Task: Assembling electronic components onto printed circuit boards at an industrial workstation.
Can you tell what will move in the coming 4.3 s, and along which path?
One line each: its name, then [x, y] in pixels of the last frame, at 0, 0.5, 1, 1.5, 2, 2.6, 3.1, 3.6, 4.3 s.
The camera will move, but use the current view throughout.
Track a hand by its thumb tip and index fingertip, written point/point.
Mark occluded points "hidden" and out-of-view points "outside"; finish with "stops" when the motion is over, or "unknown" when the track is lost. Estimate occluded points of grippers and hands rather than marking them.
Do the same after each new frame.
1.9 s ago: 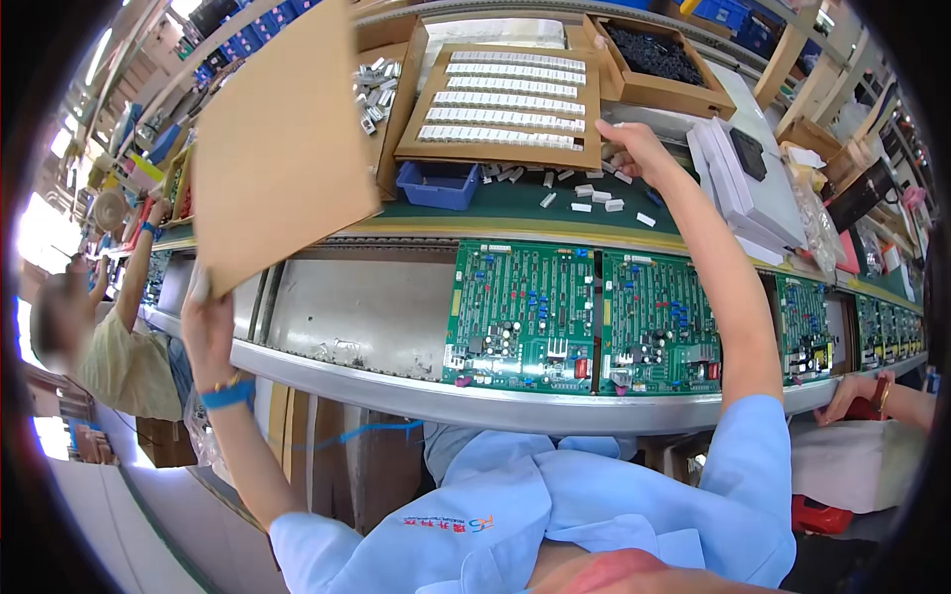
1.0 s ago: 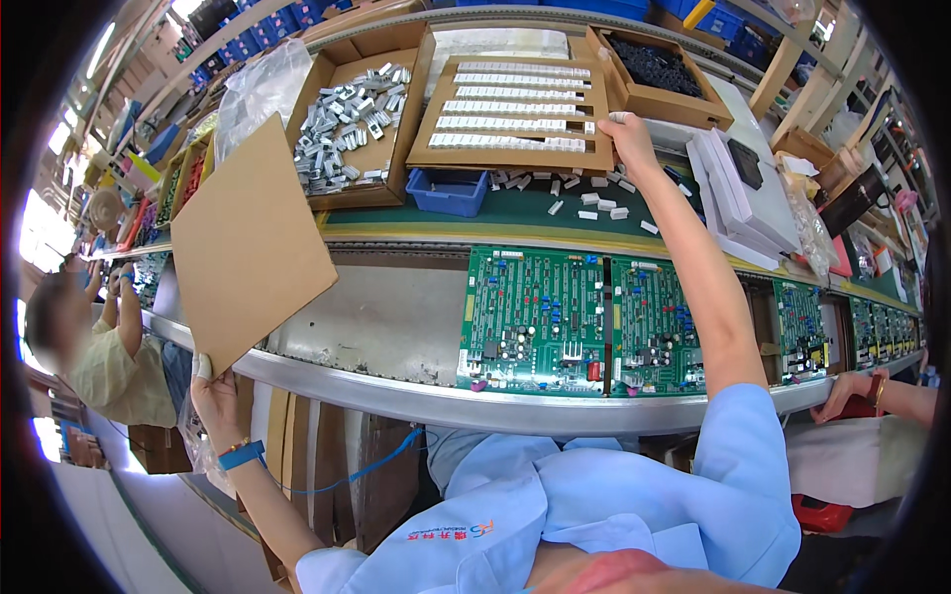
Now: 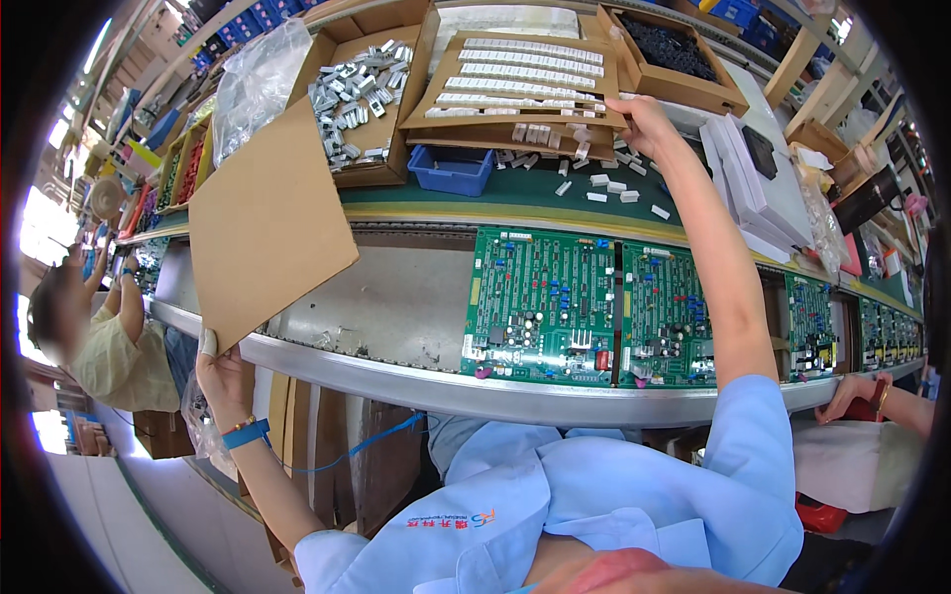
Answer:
plain cardboard sheet: [270, 226] [278, 232] [282, 238] [284, 243] [283, 241] [247, 231] [226, 251] [243, 258] [249, 257]
left hand: [205, 333]/[212, 319] [210, 333]/[214, 322] [211, 334]/[217, 321] [211, 334]/[218, 323] [210, 335]/[217, 322] [204, 351]/[209, 335] [200, 369]/[204, 353] [208, 368]/[210, 352] [211, 364]/[213, 348]
right hand: [604, 100]/[603, 102] [605, 99]/[601, 93] [611, 83]/[612, 78] [601, 75]/[596, 72] [603, 80]/[596, 70] [614, 79]/[604, 66] [615, 88]/[603, 73] [623, 93]/[611, 83] [630, 74]/[620, 58]

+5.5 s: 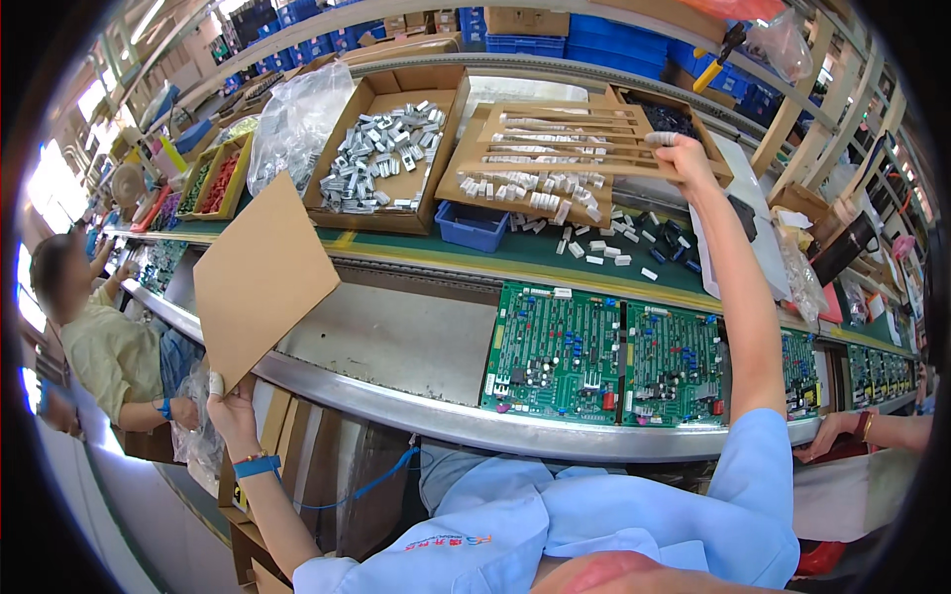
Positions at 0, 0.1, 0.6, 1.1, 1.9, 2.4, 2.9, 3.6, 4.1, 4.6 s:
plain cardboard sheet: [263, 282] [265, 281] [268, 283] [265, 297] [259, 221] [131, 336] outside outside [294, 589] hidden
slotted cardboard divider: [571, 140] [575, 141] [592, 123] [599, 80] [470, 144] [137, 328] outside [342, 586] [342, 586] hidden
left hand: [211, 374]/[217, 362] [212, 374]/[219, 362] [214, 374]/[221, 362] [215, 384]/[220, 370] [213, 344]/[225, 313] [165, 436]/[164, 425] outside outside [157, 501]/[142, 502] [462, 251]/[481, 231]
right hand: [658, 149]/[647, 135] [663, 146]/[653, 133] [671, 119]/[659, 112] [681, 99]/[670, 88] [574, 90]/[551, 81] [483, 232]/[473, 194] [573, 227]/[594, 183] [587, 200]/[601, 157] [602, 247]/[606, 245] [608, 236]/[616, 234]

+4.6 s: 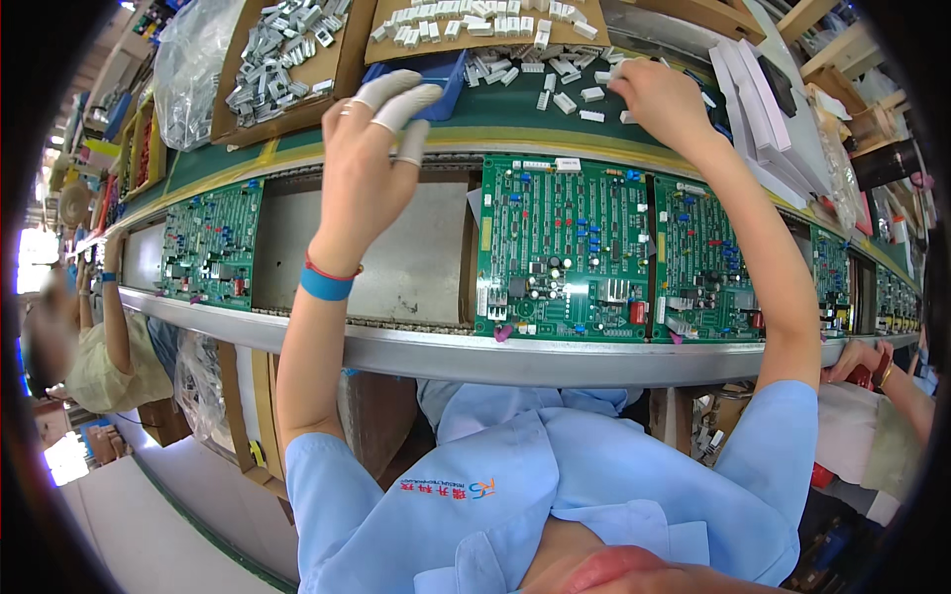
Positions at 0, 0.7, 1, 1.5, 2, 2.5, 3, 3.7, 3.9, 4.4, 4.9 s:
white plastic connector: [603, 77] [642, 106] [607, 153] [593, 142] [646, 134] [661, 178] [695, 221] [762, 271] [768, 279] [759, 311] [719, 320]
left hand: [411, 125]/[432, 93] [556, 107]/[577, 91] [518, 116]/[539, 84] [452, 150]/[475, 125] [574, 161]/[561, 155] [644, 188]/[655, 174] [484, 120]/[494, 93] outside outside [698, 123]/[684, 88] [717, 74]/[716, 92]
right hand: [619, 85]/[628, 82] [644, 106]/[628, 93] [610, 155]/[597, 139] [599, 138]/[593, 129] [649, 132]/[641, 124] [674, 145]/[646, 147] [707, 217]/[682, 204] [770, 269]/[759, 254] [774, 278]/[764, 261] [762, 316]/[762, 291] [726, 325]/[729, 310]

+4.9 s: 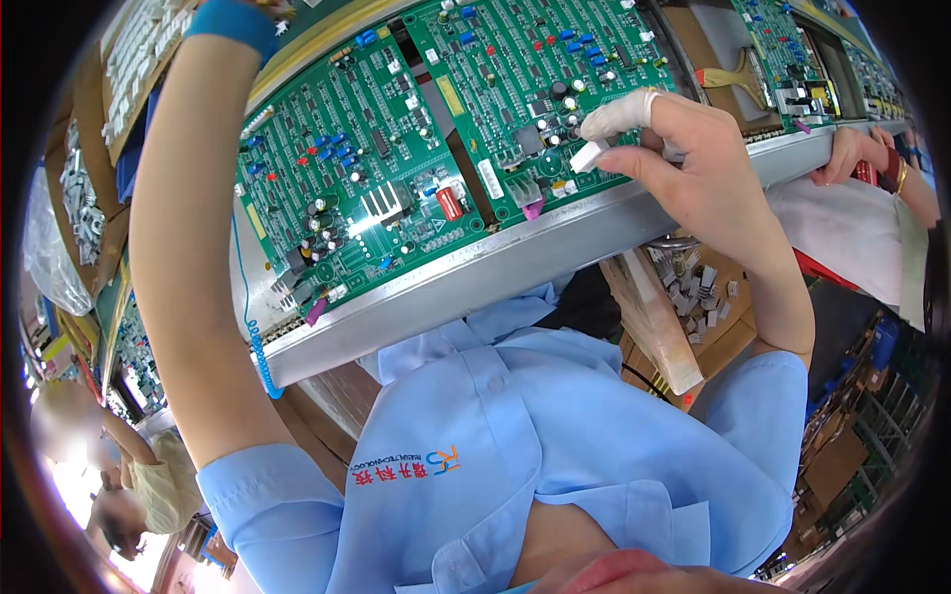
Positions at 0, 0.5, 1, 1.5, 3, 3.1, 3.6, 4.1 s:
white plastic connector: [588, 156] [597, 162] [593, 175] [593, 175] [593, 175] [593, 175] hidden hidden
white plastic connector: hidden hidden hidden hidden hidden [712, 134] [447, 218] [373, 232]
black and blue capacitor: hidden hidden [515, 106] [594, 140] [560, 165] [560, 165] hidden hidden
black and blue capacitor: hidden hidden [418, 147] hidden [335, 249] [329, 242] [299, 289] [285, 307]
left hand: outside outside [478, 84]/[510, 69] [578, 103]/[528, 118] [305, 254]/[336, 214] [312, 254]/[337, 205] [291, 307]/[281, 265] [285, 324]/[266, 288]
right hand: [606, 159]/[602, 134] [620, 157]/[605, 133] [633, 176]/[610, 131] [656, 141]/[647, 99] [608, 140]/[576, 102] [657, 137]/[624, 94] [456, 235]/[384, 201] [390, 251]/[339, 220]

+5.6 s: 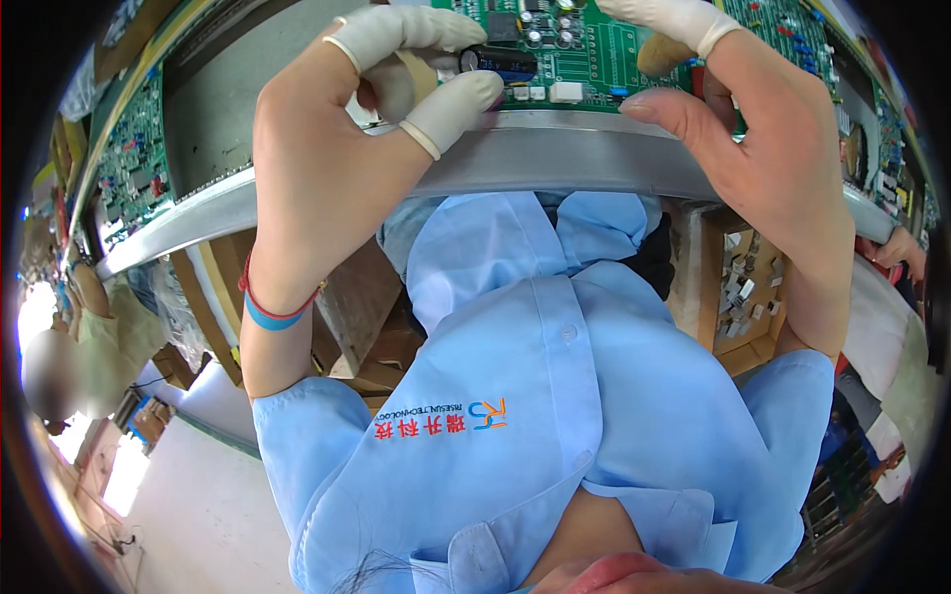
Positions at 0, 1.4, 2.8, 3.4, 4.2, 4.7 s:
black and blue capacitor: [499, 62] [509, 65] hidden [541, 63] stops
small aluminium heat sink with transistor: hidden hidden hidden [789, 287] [881, 244] [864, 159]
yellow transformer: hidden hidden [237, 362] [203, 344] [124, 291] [230, 67]
left hand: [461, 90]/[449, 36] [463, 85]/[506, 41] [250, 362]/[232, 357] [225, 349]/[218, 353] [121, 342]/[108, 292] [191, 118]/[210, 29]
right hand: [637, 116]/[646, 25] [704, 102]/[709, 17] [732, 132]/[705, 52] [790, 286]/[799, 287] [891, 254]/[894, 209] [862, 180]/[854, 125]

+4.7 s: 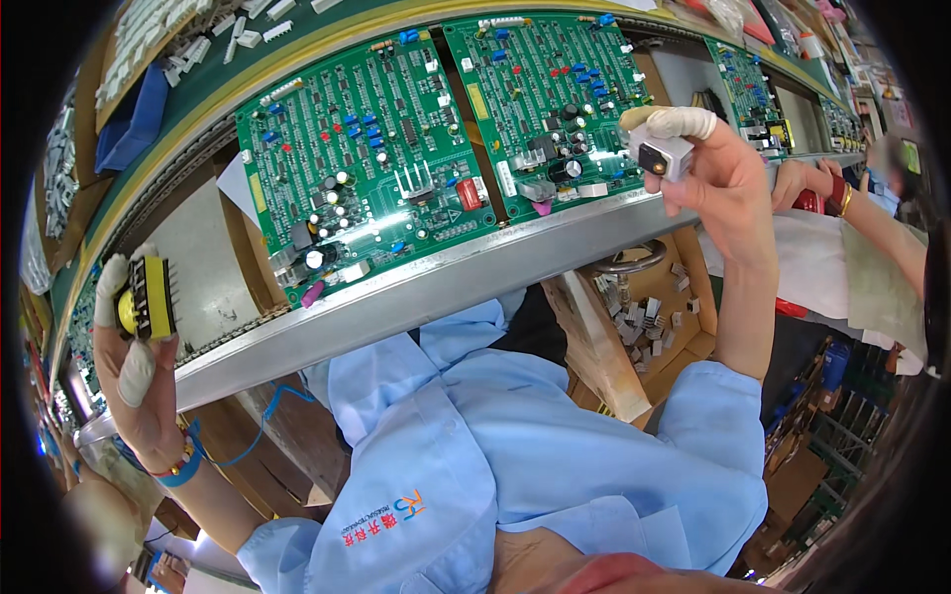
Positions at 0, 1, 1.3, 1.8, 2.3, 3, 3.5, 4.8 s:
small aluminium heat sink with transistor: [660, 154] [587, 167] [581, 164] [581, 157] [588, 152] [549, 158] [431, 185] [431, 185]
yellow transformer: [147, 298] [200, 220] [202, 218] [205, 223] [211, 228] [186, 254] [281, 226] [433, 180]
left hand: [137, 348]/[125, 260] [190, 256]/[177, 185] [198, 254]/[180, 181] [205, 253]/[182, 183] [209, 264]/[188, 191] [188, 310]/[166, 209] [312, 272]/[258, 132] [408, 209]/[460, 106]
right hand: [669, 176]/[646, 121] [620, 171]/[608, 139] [616, 167]/[606, 138] [630, 174]/[613, 128] [631, 163]/[606, 133] [566, 180]/[546, 146] [456, 215]/[420, 186] [643, 300]/[663, 293]

